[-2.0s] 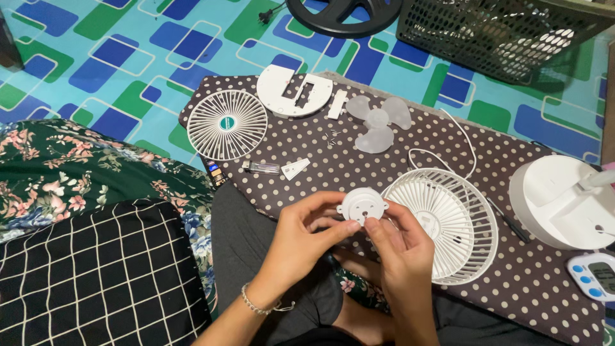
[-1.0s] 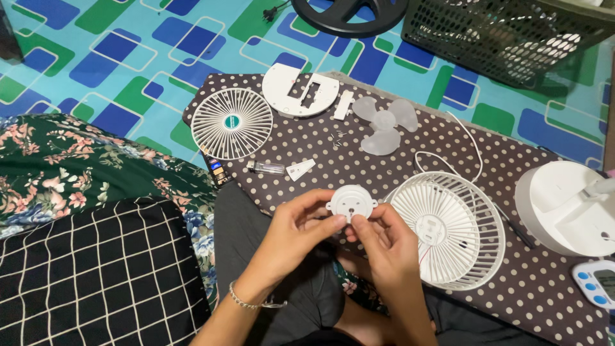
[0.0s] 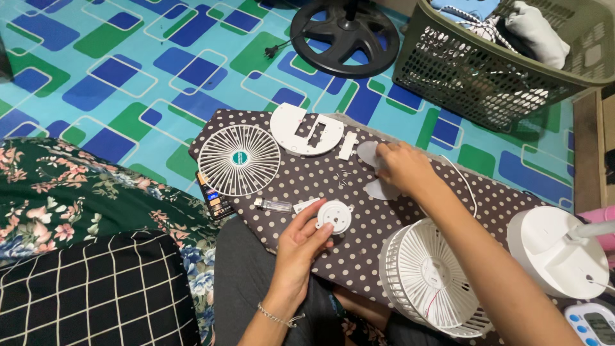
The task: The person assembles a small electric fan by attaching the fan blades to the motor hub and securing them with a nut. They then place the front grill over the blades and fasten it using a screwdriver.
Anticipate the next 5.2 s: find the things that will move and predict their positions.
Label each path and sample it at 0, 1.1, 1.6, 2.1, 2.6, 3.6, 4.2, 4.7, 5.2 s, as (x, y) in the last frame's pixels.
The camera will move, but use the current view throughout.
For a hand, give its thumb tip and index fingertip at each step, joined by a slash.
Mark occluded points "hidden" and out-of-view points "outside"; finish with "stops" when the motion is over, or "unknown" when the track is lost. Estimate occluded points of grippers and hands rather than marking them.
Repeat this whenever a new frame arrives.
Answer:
small round white fan motor: (334, 216) (469, 268) (478, 280) (452, 270) (456, 274) (442, 274) (432, 274) (436, 287) (439, 297)
translucent three-blade fan propeller: (381, 165) (482, 279) (475, 287) (461, 297) (465, 302) (456, 300) (450, 300) (452, 313) (450, 321)
left hand: (329, 228)/(325, 205) (460, 291)/(457, 266) (447, 304)/(464, 284) (431, 297)/(438, 283) (430, 304)/(438, 290) (427, 311)/(460, 286) (413, 334)/(453, 279) (438, 322)/(449, 288) (442, 341)/(448, 295)
right hand: (378, 172)/(381, 151) (461, 292)/(495, 261) (460, 297)/(490, 263) (451, 297)/(466, 266) (451, 301)/(467, 267) (439, 299)/(459, 268) (433, 297)/(453, 270) (435, 318)/(452, 276) (433, 316)/(451, 288)

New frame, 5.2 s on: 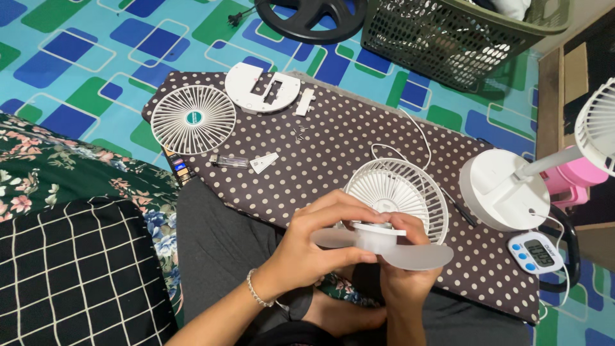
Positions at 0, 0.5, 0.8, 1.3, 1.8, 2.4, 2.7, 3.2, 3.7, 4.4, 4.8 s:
small round white fan motor: (377, 228) (376, 210) (374, 206) (367, 196) (358, 209) (349, 223) (345, 228) (335, 237) (322, 218) hidden hidden
translucent three-blade fan propeller: (379, 243) (370, 222) (370, 218) (370, 209) (363, 232) (363, 227) (360, 233) (349, 242) (335, 224) (308, 200) (330, 207)
left hand: (372, 261)/(377, 220) (372, 239)/(370, 210) (367, 233)/(364, 207) (364, 220)/(361, 198) (339, 217)/(353, 210) (342, 229)/(362, 213) (343, 235)/(358, 217) (342, 246)/(362, 230) (326, 225)/(341, 208) (299, 212)/(308, 194) (312, 217)/(319, 201)
right hand: (376, 250)/(394, 224) (383, 235)/(394, 211) (381, 232)/(393, 206) (382, 225)/(391, 202) (374, 230)/(397, 188) (379, 222)/(385, 191) (371, 229)/(379, 193) (376, 239)/(388, 185) (397, 234)/(397, 203) (410, 281)/(393, 231) (389, 246)/(380, 216)

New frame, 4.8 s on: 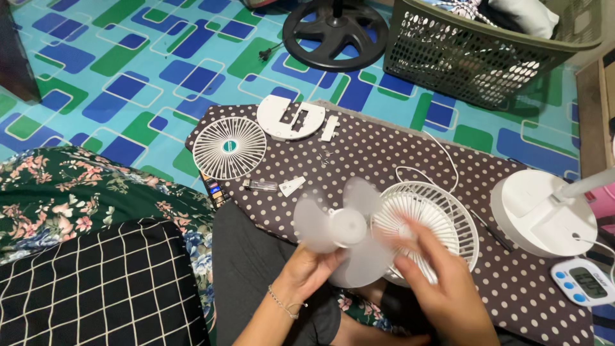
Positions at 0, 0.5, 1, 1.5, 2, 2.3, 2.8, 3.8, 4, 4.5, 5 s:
small round white fan motor: hidden hidden hidden hidden (383, 252) (406, 233) (429, 232) (377, 185) (379, 189) (400, 208) (417, 238)
translucent three-blade fan propeller: (348, 228) (345, 223) (324, 217) (308, 226) (402, 250) (422, 231) (429, 215) (375, 180) (378, 184) (396, 199) (411, 224)
left hand: (330, 238)/(337, 222) (328, 233)/(343, 219) (308, 228)/(324, 217) (290, 236)/(305, 226) (384, 263)/(393, 224) (405, 247)/(412, 205) (411, 221)/(411, 195) (368, 192)/(368, 169) (373, 198)/(369, 174) (394, 215)/(388, 188) (411, 241)/(412, 200)
right hand: (407, 268)/(397, 237) (391, 253)/(397, 215) (399, 272)/(382, 246) (400, 258)/(397, 230) (463, 271)/(468, 233) (451, 264)/(449, 240) (431, 241)/(457, 207) (419, 255)/(421, 238) (411, 257)/(420, 254) (404, 268)/(410, 266) (419, 262)/(424, 256)

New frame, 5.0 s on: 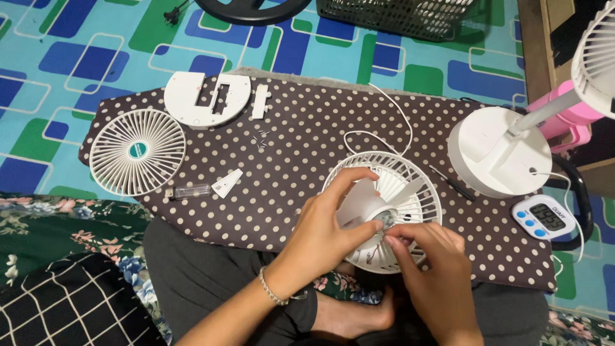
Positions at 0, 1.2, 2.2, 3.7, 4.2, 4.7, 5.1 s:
translucent three-blade fan propeller: (375, 206) (359, 214) (360, 211) (374, 219) (367, 218) (363, 215) (363, 213)
left hand: (377, 225)/(373, 178) (373, 236)/(357, 183) (366, 233)/(348, 186) (376, 243)/(371, 202) (375, 237)/(368, 203) (369, 232)/(361, 198) (369, 231)/(360, 199)
right hand: (390, 241)/(394, 233) (398, 245)/(403, 240) (382, 250)/(388, 246) (394, 249)/(398, 239) (398, 244)/(399, 237) (381, 248)/(386, 242) (377, 242)/(386, 238)

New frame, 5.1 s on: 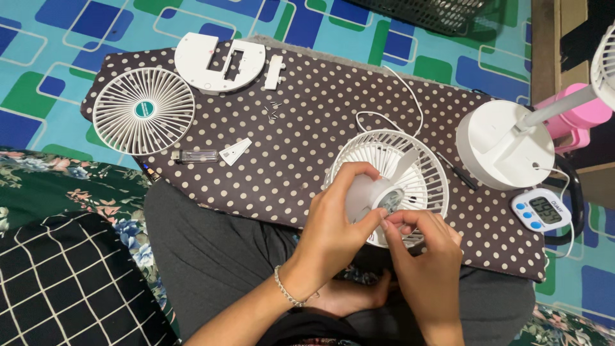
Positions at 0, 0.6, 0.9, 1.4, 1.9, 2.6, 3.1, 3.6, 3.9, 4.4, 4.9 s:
small round white fan motor: (389, 200) (391, 203) (392, 204) (392, 204) (395, 203) (401, 202) (393, 207) (402, 184) (401, 202) stops
translucent three-blade fan propeller: (377, 191) (377, 195) (378, 196) (379, 197) (385, 197) (391, 191) (392, 191) (402, 173) (401, 187) stops
thin red motor wire: (380, 228) (388, 225) (389, 225) (393, 227) (396, 227) (399, 227) (390, 227) (391, 223) (393, 223) (399, 223) (402, 224)
left hand: (381, 210)/(375, 177) (383, 210)/(377, 177) (383, 213)/(377, 180) (386, 214)/(381, 182) (389, 215)/(393, 176) (392, 212)/(399, 179) (380, 221)/(383, 175) (392, 199)/(392, 159) (387, 213)/(393, 169) (392, 216)/(384, 173) (394, 215)/(384, 181)
right hand: (385, 222)/(394, 219) (398, 222)/(406, 217) (401, 223)/(405, 218) (404, 223)/(405, 213) (416, 225)/(406, 212) (412, 217)/(413, 208) (408, 217)/(410, 209) (410, 217)/(414, 208) (414, 213)/(418, 207) (414, 213)/(418, 208) (414, 213)/(421, 212)

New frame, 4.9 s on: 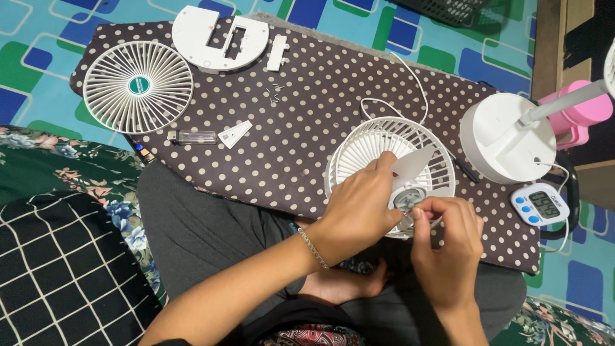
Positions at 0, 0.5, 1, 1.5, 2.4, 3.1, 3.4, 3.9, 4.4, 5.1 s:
thin red motor wire: (404, 221) (400, 221) (400, 218) (394, 217) (388, 216) (397, 220) (401, 219) (400, 216) stops
left hand: (396, 211)/(388, 176) (400, 209)/(392, 174) (402, 206)/(402, 174) (401, 203)/(400, 169) (402, 196)/(396, 158) (399, 200)/(398, 165) (400, 207)/(399, 176) (403, 204)/(398, 166) (401, 201)/(396, 172) (401, 201)/(395, 175)
right hand: (416, 210)/(423, 209) (413, 212)/(421, 209) (419, 211)/(425, 208) (416, 215)/(419, 208) (389, 221)/(399, 213) (414, 216)/(421, 213) (422, 213)/(426, 212) (418, 210)/(424, 207) (415, 212)/(423, 206) (406, 212)/(421, 207)

